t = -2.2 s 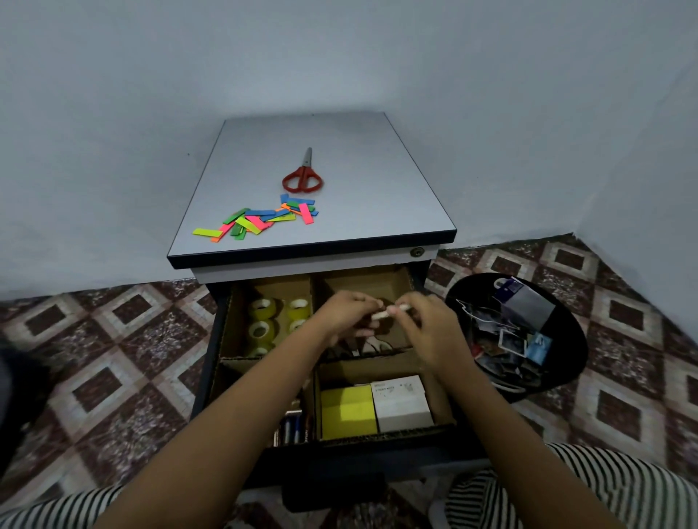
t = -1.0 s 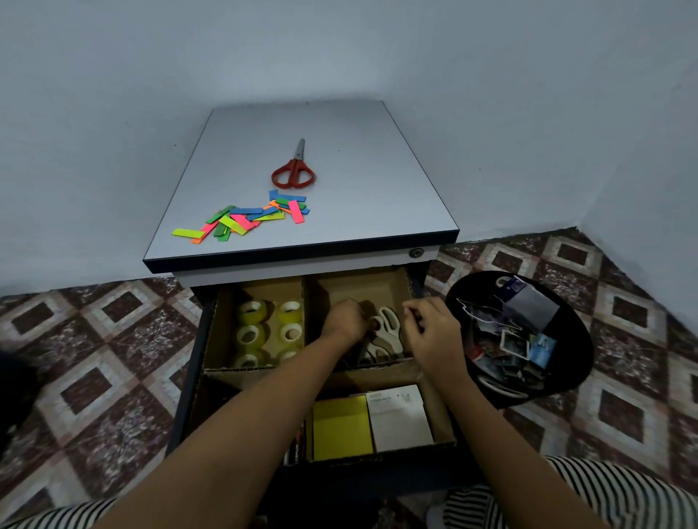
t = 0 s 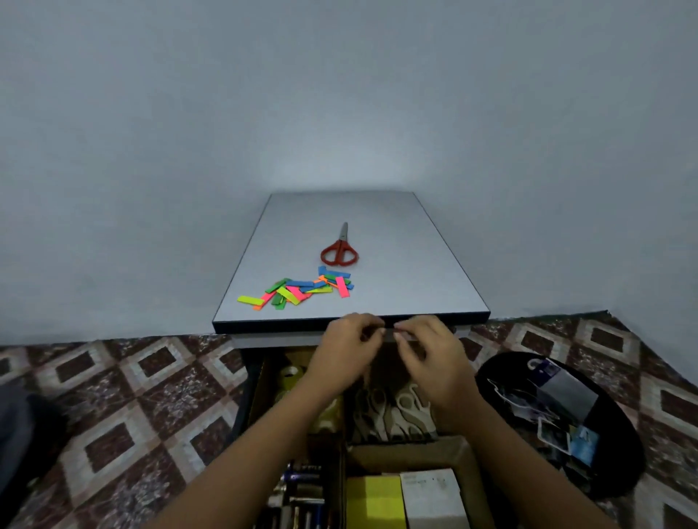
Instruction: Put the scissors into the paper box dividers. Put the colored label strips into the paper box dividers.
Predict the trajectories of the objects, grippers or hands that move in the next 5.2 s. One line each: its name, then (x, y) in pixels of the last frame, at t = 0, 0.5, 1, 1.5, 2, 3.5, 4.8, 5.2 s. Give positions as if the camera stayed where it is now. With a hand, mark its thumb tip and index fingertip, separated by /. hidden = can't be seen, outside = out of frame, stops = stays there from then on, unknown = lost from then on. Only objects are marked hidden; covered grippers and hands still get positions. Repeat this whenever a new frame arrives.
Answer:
red-handled scissors: (340, 247) (340, 247) (345, 245) (378, 251) (389, 359) (394, 387) (384, 403) (384, 403)
left hand: (381, 325)/(384, 318) (314, 250)/(312, 258) (321, 254)/(320, 254) (347, 233)/(353, 237) (357, 327)/(365, 326) (363, 403)/(373, 392) (312, 306)/(313, 303) (312, 283)/(308, 275)
right hand: (397, 333)/(394, 328) (366, 259)/(361, 251) (360, 263)/(354, 253) (403, 250)/(399, 257) (423, 360)/(423, 362) (397, 389)/(397, 394) (350, 276)/(353, 275) (352, 283)/(357, 284)

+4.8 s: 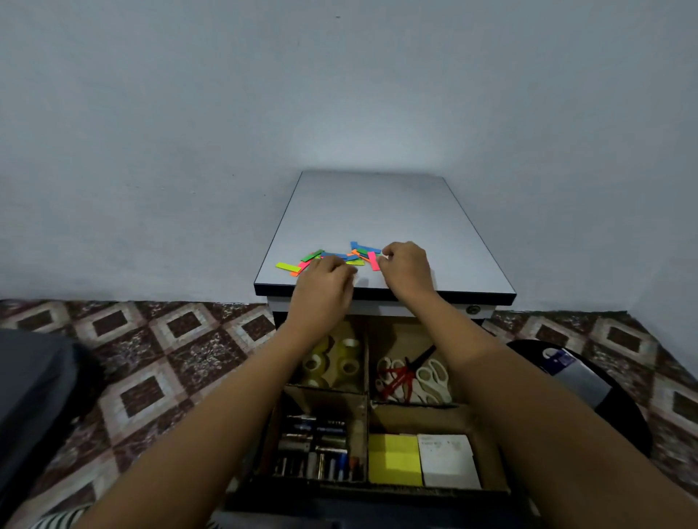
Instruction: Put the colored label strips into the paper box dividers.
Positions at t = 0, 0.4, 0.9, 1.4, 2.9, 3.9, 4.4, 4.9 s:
pink label strip: (373, 261) (378, 256) (380, 255) (383, 249) (379, 456) (373, 469) stops
blue label strip: (335, 256) hidden hidden hidden (370, 408) (377, 411) (385, 426) (385, 463)
left hand: (349, 275)/(349, 273) (346, 256)/(341, 249) (351, 247)/(350, 244) (351, 236)/(353, 237) (363, 392)/(369, 390) (371, 396)/(376, 393) (384, 405)/(385, 399) (383, 402)/(386, 398)
right hand: (383, 251)/(386, 251) (383, 259)/(388, 260) (389, 256)/(391, 255) (391, 251)/(391, 252) (383, 463)/(384, 461) (385, 448)/(378, 451) (386, 417)/(383, 415) (384, 458)/(385, 455)

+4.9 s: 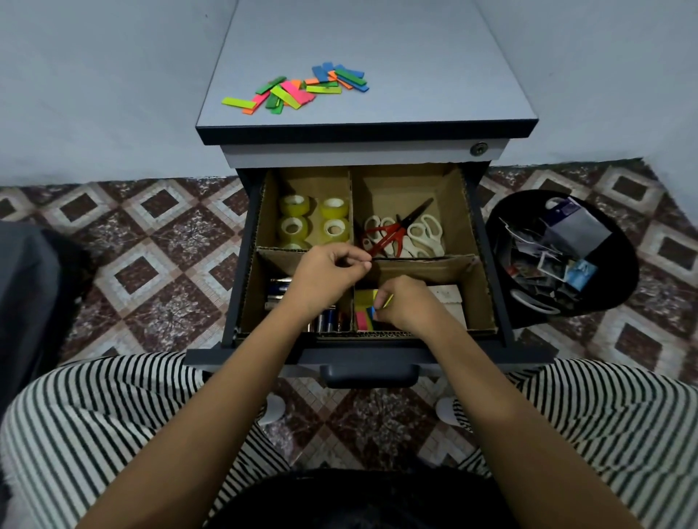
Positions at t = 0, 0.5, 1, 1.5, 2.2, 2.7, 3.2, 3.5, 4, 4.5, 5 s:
yellow label strip: (286, 97) (286, 97) (286, 97) (286, 97) (286, 97) (296, 110) (305, 83) (311, 64) (386, 255) (388, 268) (388, 269)
pink label strip: (294, 93) (294, 93) (294, 93) (294, 93) (294, 93) (309, 100) (316, 107) (329, 78) (411, 265) (384, 313) (378, 319)
left hand: (369, 260)/(372, 256) (369, 258)/(375, 254) (345, 265)/(343, 240) (344, 264)/(346, 251) (274, 115)/(273, 107) (294, 134)/(282, 142) (298, 118)/(298, 126) (307, 66)/(309, 65) (383, 249)/(380, 248) (386, 262)/(385, 263) (385, 264)/(384, 264)
right hand: (372, 312)/(373, 309) (370, 316)/(373, 313) (371, 309)/(373, 312) (354, 281)/(357, 293) (310, 104)/(300, 88) (318, 115)/(321, 108) (328, 110)/(326, 101) (347, 72)/(347, 70) (415, 249)/(410, 246) (391, 304)/(389, 312) (383, 305)/(377, 306)

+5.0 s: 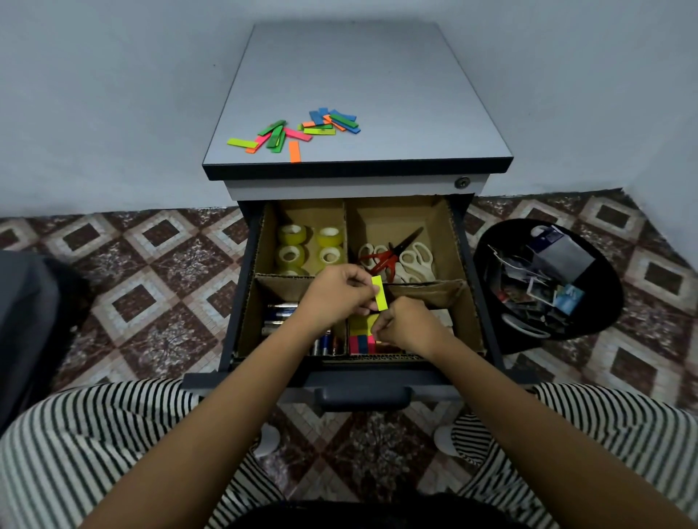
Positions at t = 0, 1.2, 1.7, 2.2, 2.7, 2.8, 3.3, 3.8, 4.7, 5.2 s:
yellow label strip: (380, 293) (384, 336) (381, 343) stops
orange label strip: (294, 152) (294, 152) (294, 152) (294, 152) (294, 152) (294, 152) (294, 152) (302, 154) (318, 134) (392, 244)
green label strip: (275, 137) (275, 137) (275, 137) (275, 137) (275, 137) (275, 137) (275, 137) (279, 138) (286, 140) (365, 257)
left hand: (377, 289)/(376, 289) (349, 306)/(343, 280) (348, 307)/(342, 281) (349, 305)/(343, 279) (335, 289)/(334, 265) (316, 260)/(316, 245) (268, 167)/(268, 160) (274, 174)/(273, 179) (277, 130)/(278, 128) (363, 238)/(373, 237)
right hand: (377, 329)/(371, 331) (383, 335)/(380, 331) (379, 339)/(378, 338) (387, 325)/(386, 330) (365, 309)/(361, 310) (350, 268)/(347, 268) (304, 161)/(293, 136) (309, 160)/(309, 158) (325, 126)/(322, 120) (403, 233)/(394, 231)

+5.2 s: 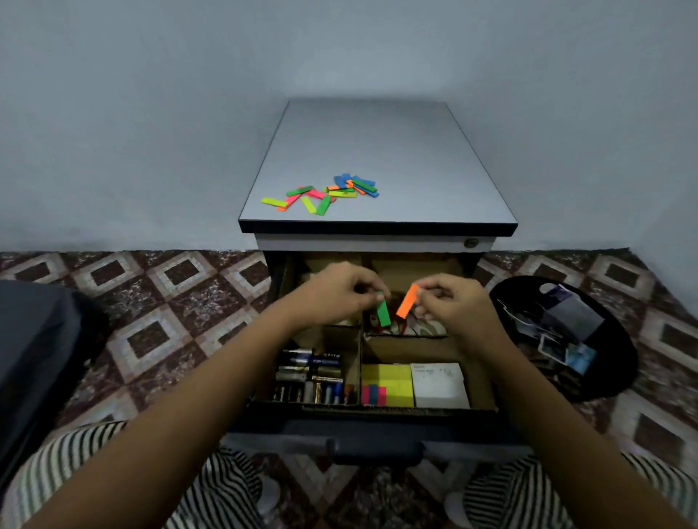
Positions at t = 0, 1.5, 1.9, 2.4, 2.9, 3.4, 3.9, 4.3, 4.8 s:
orange label strip: (408, 301) (435, 370) (436, 370) (421, 380) (410, 397) stops
green label strip: (383, 312) (400, 398) stops
left hand: (382, 294)/(390, 293) (401, 379)/(403, 384) (404, 383)/(406, 389) (400, 362)/(404, 347) (371, 365)/(367, 331) (372, 365)/(368, 332) (371, 364)/(369, 330) (373, 364)/(371, 332) (320, 250)/(324, 237)
right hand: (418, 291)/(410, 289) (444, 359)/(436, 361) (445, 360)/(436, 363) (427, 372)/(421, 376) (414, 390)/(411, 390) (412, 390)/(409, 390) (412, 388)/(408, 392) (414, 373)/(409, 378) (352, 233)/(349, 226)

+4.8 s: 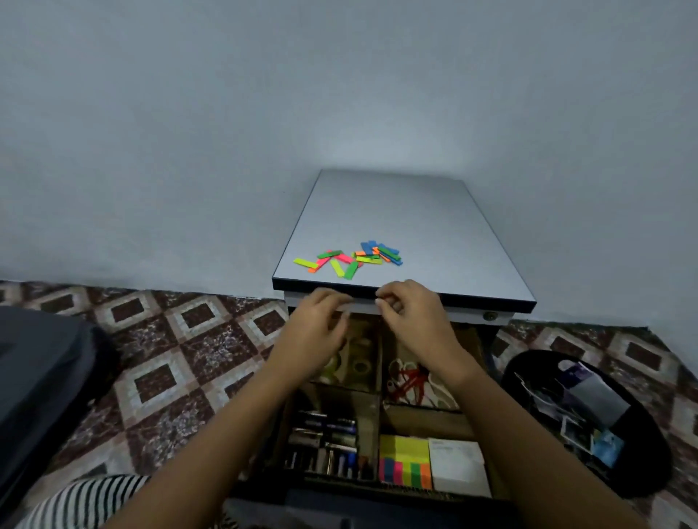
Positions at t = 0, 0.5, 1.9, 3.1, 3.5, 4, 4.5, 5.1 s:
yellow label strip: (337, 267) hidden (403, 451) (395, 461) (383, 465) stops
green label strip: (351, 269) (350, 268) (430, 454) (435, 448) (435, 448) (435, 448) (408, 454) (391, 459)
left hand: (345, 310)/(349, 297) (324, 304)/(328, 294) (406, 432)/(409, 430) (398, 452)/(407, 440) (399, 446)/(406, 437) (401, 439)/(402, 438) (378, 428)/(374, 398) (379, 432)/(369, 402)
right hand: (377, 296)/(373, 289) (356, 283)/(349, 268) (436, 434)/(431, 434) (443, 429)/(438, 424) (442, 430)/(436, 426) (441, 430)/(435, 427) (413, 436)/(409, 442) (391, 443)/(386, 446)

